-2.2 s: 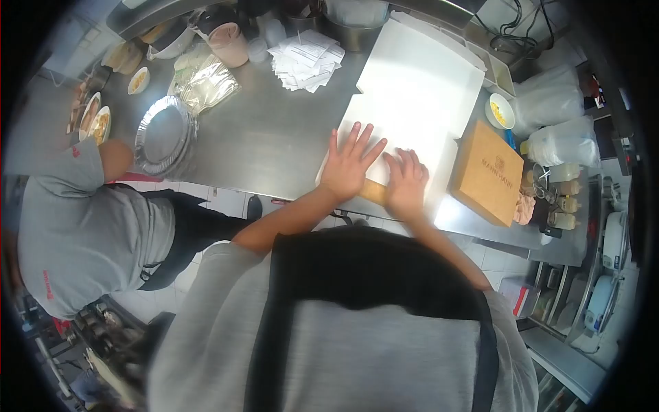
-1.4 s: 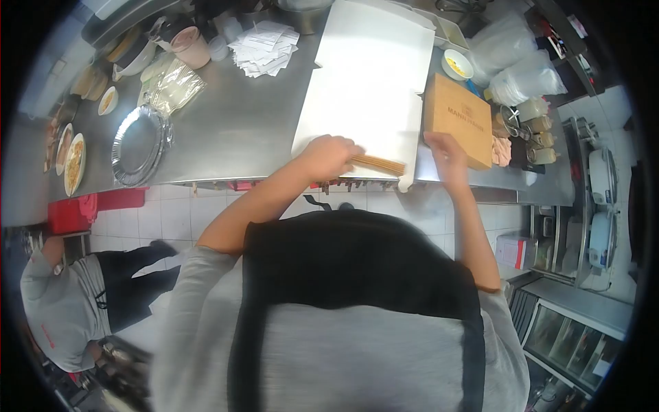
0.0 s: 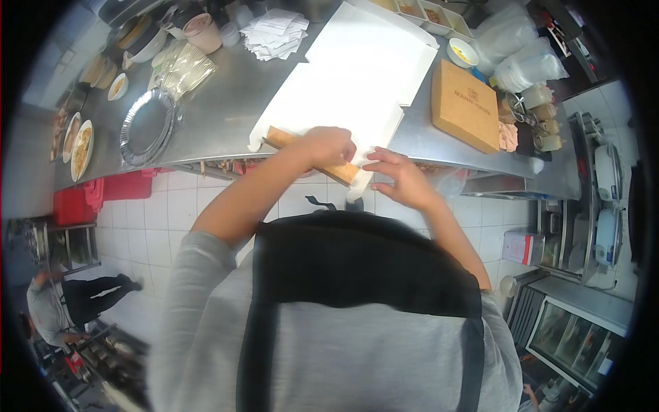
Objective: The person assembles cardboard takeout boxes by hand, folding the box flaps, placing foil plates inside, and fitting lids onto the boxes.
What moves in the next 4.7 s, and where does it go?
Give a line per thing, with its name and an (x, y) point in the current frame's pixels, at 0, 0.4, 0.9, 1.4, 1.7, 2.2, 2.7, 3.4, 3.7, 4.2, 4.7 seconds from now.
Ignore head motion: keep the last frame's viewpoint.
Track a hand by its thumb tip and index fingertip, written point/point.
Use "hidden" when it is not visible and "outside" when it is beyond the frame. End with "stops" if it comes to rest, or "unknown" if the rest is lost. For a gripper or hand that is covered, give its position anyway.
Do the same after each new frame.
brown and white cardboard takeout box: (350, 91) (352, 83) (351, 79) (350, 79) (350, 80) (350, 80) (354, 80) (364, 75) (360, 75) (350, 77) (351, 54)
left hand: (344, 163)/(346, 159) (352, 148)/(355, 143) (339, 151)/(346, 147) (340, 156)/(346, 152) (341, 158)/(347, 153) (340, 158)/(344, 154) (352, 158)/(354, 155) (307, 131)/(309, 119) (311, 128)/(305, 119) (307, 133)/(303, 128) (258, 92)/(252, 73)
right hand: (376, 188)/(368, 171) (378, 173)/(377, 162) (369, 157)/(371, 153) (371, 165)/(382, 163) (369, 161)/(379, 160) (365, 168)/(374, 167) (371, 168)/(382, 152) (355, 153)/(358, 148) (330, 142)/(333, 141) (318, 140)/(320, 122) (365, 98)/(361, 68)

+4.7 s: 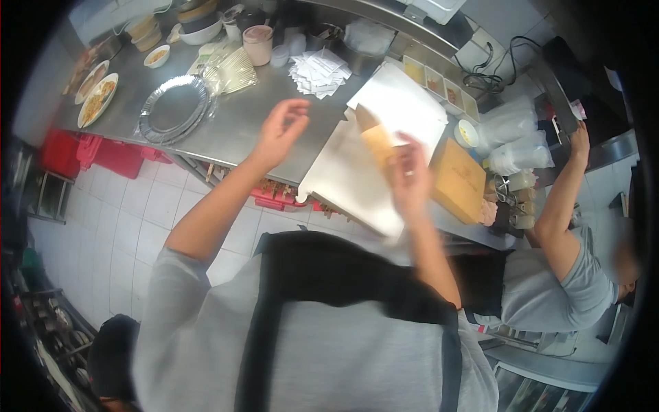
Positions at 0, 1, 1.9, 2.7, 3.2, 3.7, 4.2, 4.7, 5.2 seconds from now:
brown and white cardboard takeout box: (396, 122) (370, 116) (350, 138) (338, 128) (333, 123) (330, 121) (370, 129) (381, 146) (390, 148)
left hand: (308, 123)/(307, 104) (229, 108)/(218, 99) (308, 210)/(312, 203) (282, 184)/(277, 178) (272, 175)/(274, 170) (272, 184)/(276, 177) (235, 155)/(239, 121) (334, 170)/(351, 171) (329, 214)/(341, 202)
right hand: (395, 159)/(401, 135) (591, 270)/(612, 266) (345, 206)/(337, 198) (304, 183)/(305, 179) (304, 172)/(298, 164) (293, 169)/(281, 153) (393, 184)/(377, 180) (540, 270)/(551, 249) (365, 231)/(367, 222)

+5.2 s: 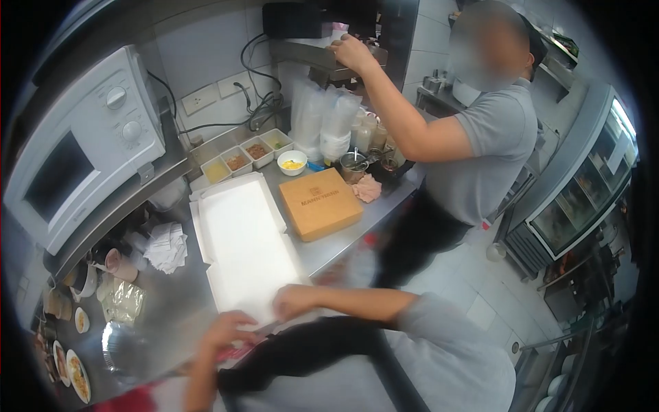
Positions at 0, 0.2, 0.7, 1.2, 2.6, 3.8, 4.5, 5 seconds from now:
brown and white cardboard takeout box: (247, 249) (247, 246) (247, 252) (282, 272) (204, 295) stops
left hand: (253, 338)/(254, 322) (253, 334)/(251, 323) (247, 318)/(244, 316) (224, 318)/(225, 311) (257, 303)/(261, 299) (142, 361)/(137, 359) (137, 363)/(137, 362) (108, 341)/(105, 337)
right hand: (284, 323)/(281, 315) (282, 318)/(280, 312) (262, 317)/(264, 312) (348, 298)/(336, 306) (277, 288)/(279, 284) (294, 286)/(294, 284) stops

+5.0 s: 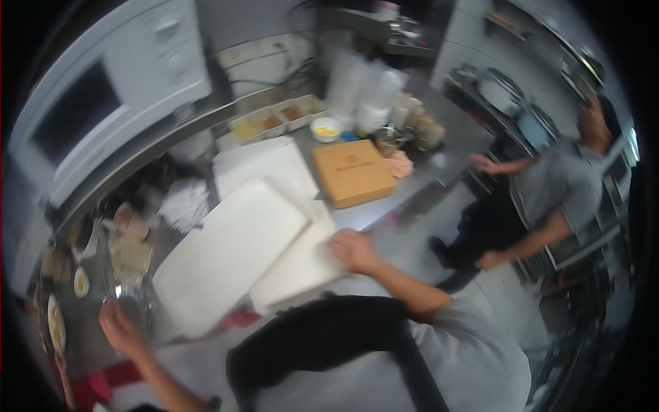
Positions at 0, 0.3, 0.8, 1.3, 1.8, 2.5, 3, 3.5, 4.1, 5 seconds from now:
brown and white cardboard takeout box: (229, 253) (229, 253) (221, 242) (231, 240) (252, 237) (273, 180) (266, 196) (263, 202) (273, 224) (272, 219)
round foil plate: (128, 312) (254, 256) (337, 147) (257, 135) (319, 222) stops
left hand: (114, 306)/(111, 302) (245, 300)/(247, 294) (188, 296)/(184, 291) (220, 292)/(221, 275) (190, 287)/(165, 273) (227, 278)/(189, 266) (267, 220)/(263, 202) (221, 196)/(213, 197) (225, 228)/(220, 233) (231, 228)/(225, 225)
right hand: (331, 249)/(333, 246) (292, 274)/(281, 264) (377, 184)/(379, 171) (319, 198)/(311, 190) (292, 263)/(295, 238) (310, 175)/(307, 164) (301, 184)/(294, 176) (290, 172)/(289, 169) (299, 188)/(292, 179) (434, 93)/(442, 83)

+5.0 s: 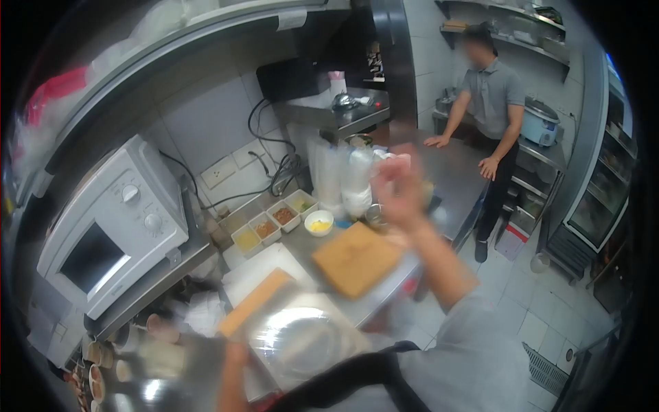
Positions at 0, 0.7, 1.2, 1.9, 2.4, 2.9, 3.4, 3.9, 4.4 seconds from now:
brown and white cardboard takeout box: (283, 319) (273, 314) (279, 317) (276, 310) (265, 317) (269, 321) (275, 339) (270, 319) (270, 312)
left hand: (244, 334)/(240, 331) (235, 326)/(234, 335) (240, 333)/(237, 339) (240, 326)/(237, 337) (231, 327)/(228, 337) (240, 338)/(235, 333) (249, 342)/(243, 333) (231, 322)/(225, 318) (231, 320)/(230, 323)
right hand: (378, 182)/(380, 168) (351, 274)/(344, 251) (291, 289)/(292, 283) (288, 281)/(290, 279) (281, 288)/(287, 288) (293, 297)/(293, 294) (301, 306)/(293, 299) (281, 288)/(289, 276) (281, 281)/(292, 279)

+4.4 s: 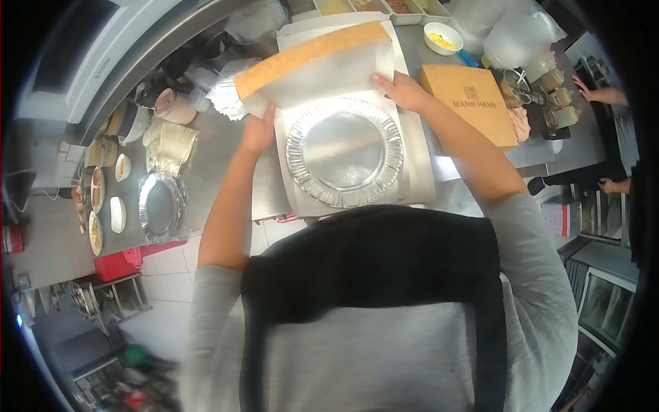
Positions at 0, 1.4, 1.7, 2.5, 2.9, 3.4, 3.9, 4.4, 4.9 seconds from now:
brown and white cardboard takeout box: (332, 108) (332, 151) (324, 164) (333, 122) (339, 120) (342, 122) (338, 122) (331, 126) (362, 205)
left hand: (273, 104)/(268, 108) (293, 167)/(282, 129) (295, 220)/(278, 172) (324, 174)/(311, 145) (332, 175)/(321, 145) (342, 174)/(325, 146) (328, 181)/(327, 140) (291, 157)/(257, 123) (259, 122)/(261, 100)
right hand: (371, 76)/(381, 80) (386, 140)/(375, 106) (385, 185)/(382, 132) (390, 166)/(393, 152) (388, 161)/(391, 157) (381, 164)/(389, 156) (371, 140)/(387, 108) (366, 156)/(403, 113) (417, 118)/(423, 90)

